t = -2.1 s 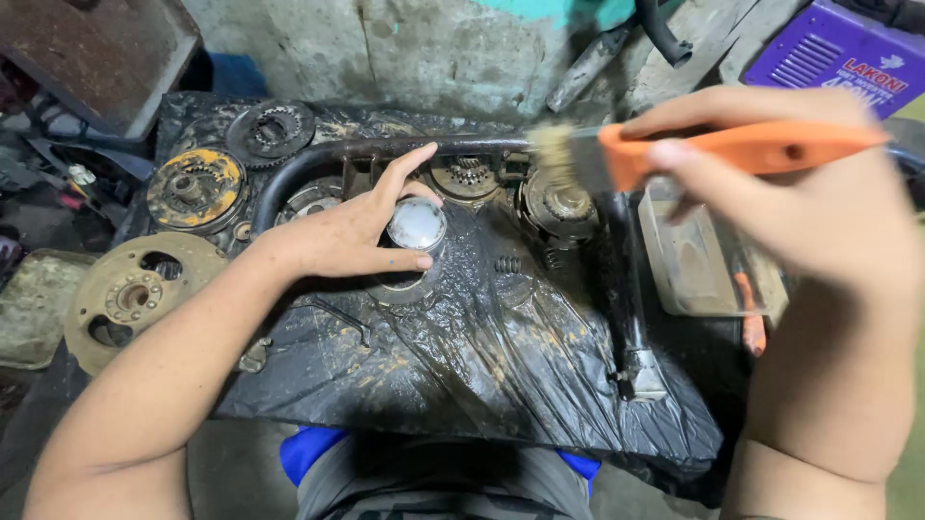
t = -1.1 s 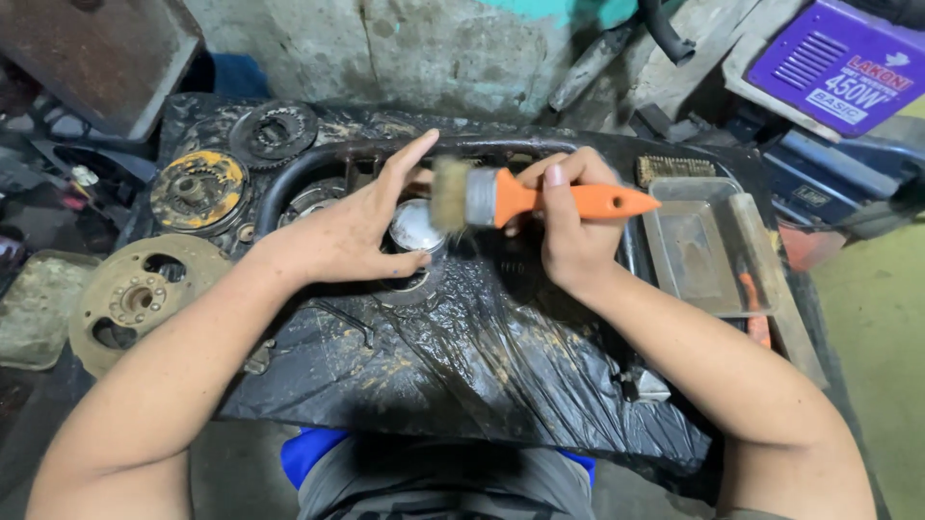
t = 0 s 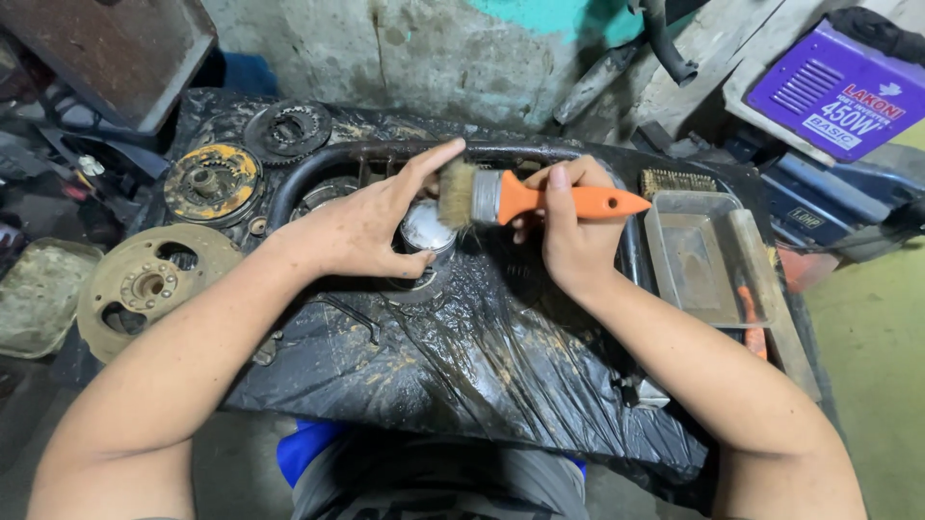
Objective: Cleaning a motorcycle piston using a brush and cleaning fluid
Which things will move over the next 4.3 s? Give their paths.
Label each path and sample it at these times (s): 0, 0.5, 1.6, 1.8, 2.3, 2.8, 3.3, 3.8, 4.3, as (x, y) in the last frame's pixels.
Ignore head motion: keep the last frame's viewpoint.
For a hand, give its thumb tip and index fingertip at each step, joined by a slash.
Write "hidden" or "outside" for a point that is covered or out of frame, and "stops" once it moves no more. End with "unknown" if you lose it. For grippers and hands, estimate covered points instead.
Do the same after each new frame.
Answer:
orange-handled paintbrush: (532, 201) (518, 215) (529, 203) (523, 206) (523, 203) (529, 201) (511, 208) (523, 204) (544, 196)
left hand: (424, 263)/(460, 141) (412, 263)/(454, 138) (428, 264)/(456, 141) (427, 264)/(453, 137) (427, 266)/(454, 136) (428, 273)/(449, 139) (430, 275)/(450, 133) (433, 269)/(439, 131) (431, 267)/(439, 132)
right hand: (559, 171)/(543, 192) (536, 187)/(522, 205) (555, 176)/(536, 193) (544, 178)/(528, 197) (542, 173)/(529, 196) (555, 176)/(536, 191) (527, 179)/(520, 198) (503, 183)/(503, 182) (533, 167)/(523, 179)

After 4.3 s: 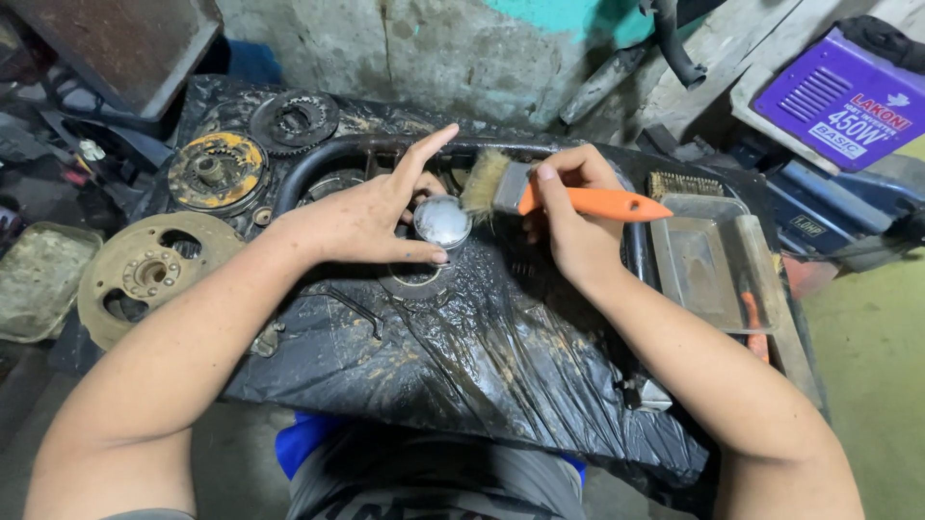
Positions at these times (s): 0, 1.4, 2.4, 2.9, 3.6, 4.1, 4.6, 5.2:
orange-handled paintbrush: (555, 196) (539, 215) (542, 203) (548, 203) (550, 203) (537, 212) (531, 208) (490, 224)
left hand: (439, 263)/(451, 128) (428, 257)/(459, 165) (321, 177)/(326, 129) (322, 188)/(320, 152) stops
right hand: (545, 166)/(535, 178) (522, 186)/(514, 197) (528, 171)/(524, 186) (535, 169)/(522, 181) (542, 171)/(527, 179) (521, 182)/(512, 189) (518, 182)/(505, 186) (493, 220)/(464, 203)

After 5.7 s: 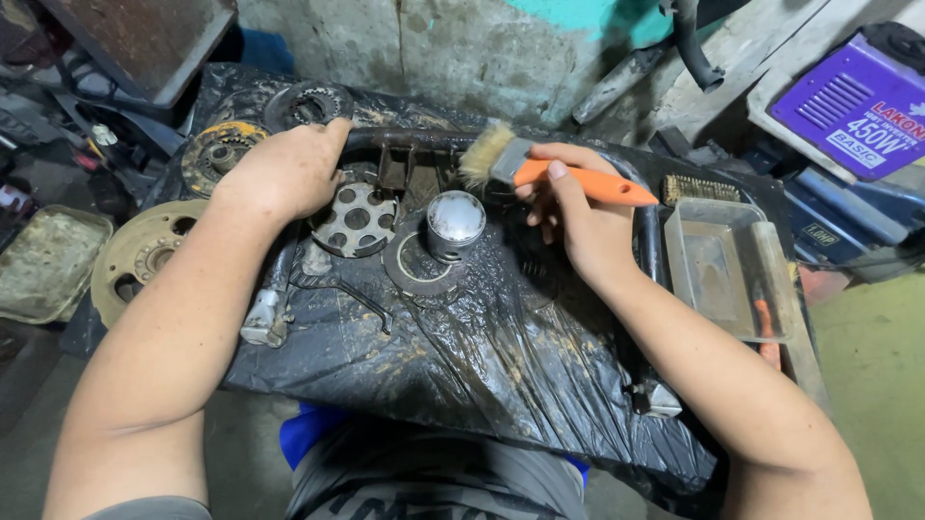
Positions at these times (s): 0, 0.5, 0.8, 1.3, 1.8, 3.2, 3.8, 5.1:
orange-handled paintbrush: (549, 172) (551, 173) (544, 195) (571, 186) (580, 178) (570, 196) (574, 184) (576, 196)
left hand: (340, 180)/(333, 146) (342, 180)/(334, 148) (341, 179)/(337, 141) (340, 180)/(338, 136) (342, 180)/(339, 138) (340, 179)/(342, 134) (340, 181)/(340, 134) (433, 253)/(470, 187)
right hand: (555, 165)/(534, 149) (555, 160)/(535, 152) (545, 180)/(521, 181) (577, 166)/(552, 172) (589, 159)/(565, 163) (578, 169)/(551, 182) (583, 160)/(560, 175) (583, 170)/(556, 187)

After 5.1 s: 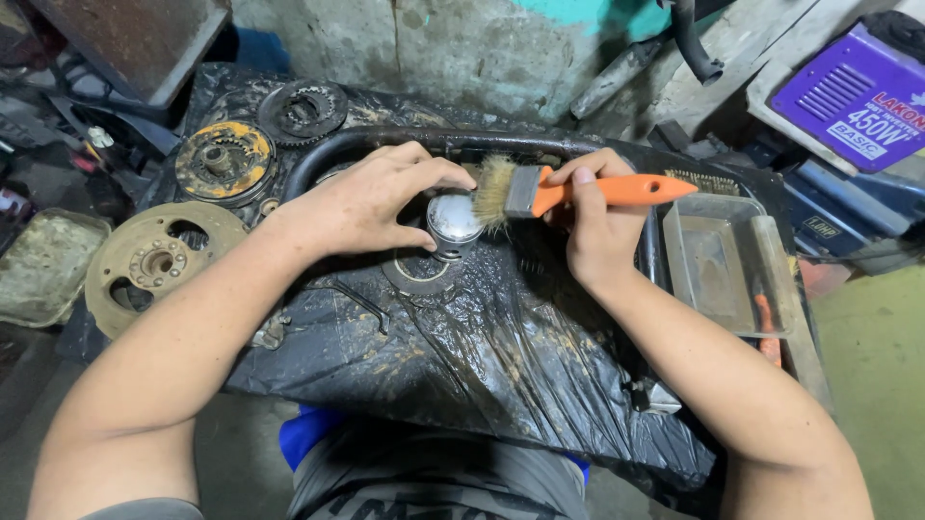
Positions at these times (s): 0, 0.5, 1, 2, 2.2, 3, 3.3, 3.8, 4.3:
left hand: (430, 252)/(466, 185) (435, 258)/(465, 186) (441, 258)/(471, 178) (444, 263)/(475, 137) (393, 194)/(418, 112) (446, 238)/(428, 161) (434, 156)/(465, 165) (421, 141)/(473, 184) (433, 150)/(496, 182)
right hand: (579, 165)/(553, 182) (581, 160)/(555, 177) (592, 156)/(568, 170) (590, 154)/(563, 166) (569, 162)/(548, 183) (575, 162)/(554, 179) (579, 158)/(549, 170) (594, 158)/(562, 175) (565, 159)/(561, 174)

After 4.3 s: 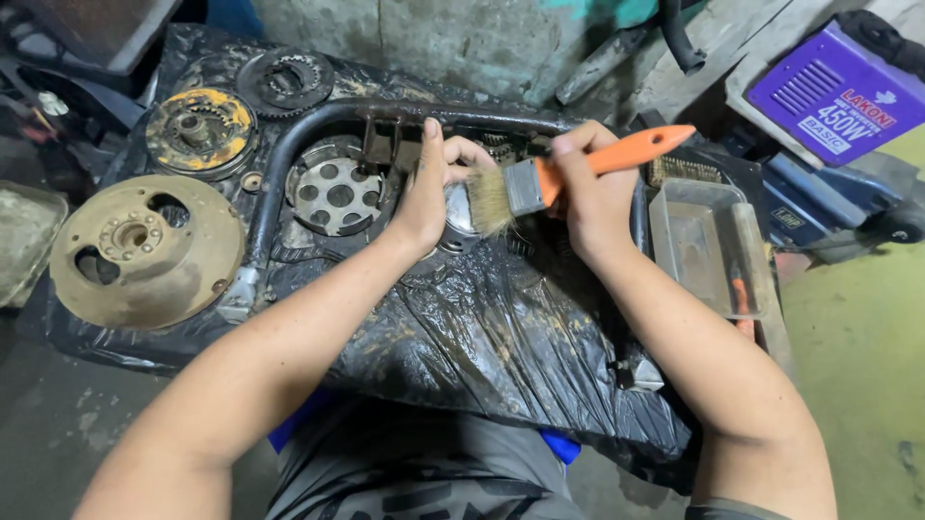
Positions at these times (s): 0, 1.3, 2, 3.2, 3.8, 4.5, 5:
orange-handled paintbrush: (571, 172) (577, 175) (563, 178) (547, 176) (554, 173) (572, 188) (575, 183)
left hand: (429, 128)/(491, 163) (416, 115)/(485, 156) (412, 120)/(495, 153) (414, 125)/(504, 161) (434, 120)/(501, 156) stops
right hand: (563, 140)/(558, 155) (568, 140)/(542, 148) (552, 149)/(529, 152) (525, 150)/(509, 157) (544, 168)/(530, 147) (588, 165)/(564, 177) (587, 166)/(559, 170)

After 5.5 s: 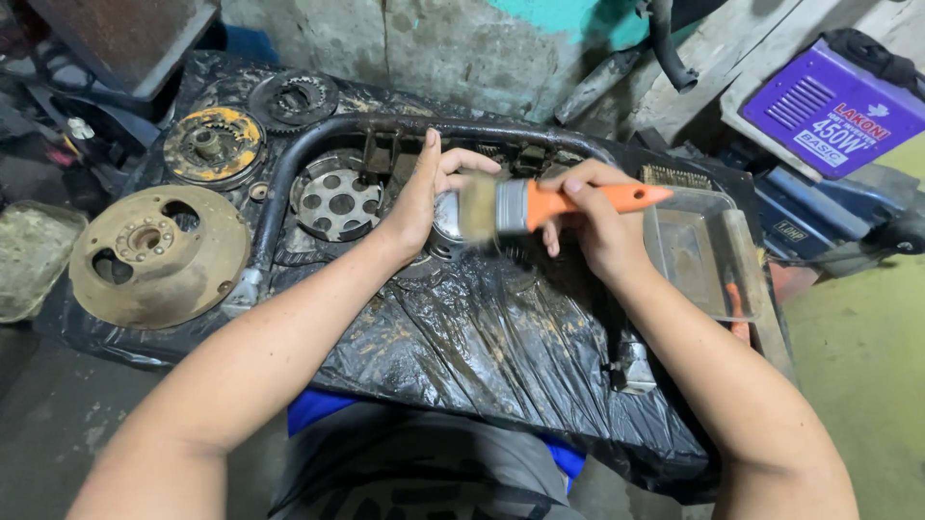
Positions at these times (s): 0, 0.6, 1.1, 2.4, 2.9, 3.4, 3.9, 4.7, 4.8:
orange-handled paintbrush: (558, 202) (550, 214) (563, 189) (581, 187) (559, 198) (558, 188) (570, 179) (526, 205) (527, 201)
left hand: (429, 131)/(494, 163) (434, 137)/(496, 168) (501, 215)/(489, 143) (481, 193)/(488, 135) (434, 145)/(489, 160) (433, 145)/(491, 159) (437, 143)/(494, 153) (424, 140)/(478, 139) (442, 146)/(485, 144)
right hand: (569, 184)/(547, 189) (559, 189)/(539, 203) (577, 166)/(553, 175) (606, 161)/(576, 170) (577, 174)/(556, 188) (577, 162)/(554, 174) (587, 154)/(566, 167) (530, 200)/(515, 187) (532, 197)/(519, 184)

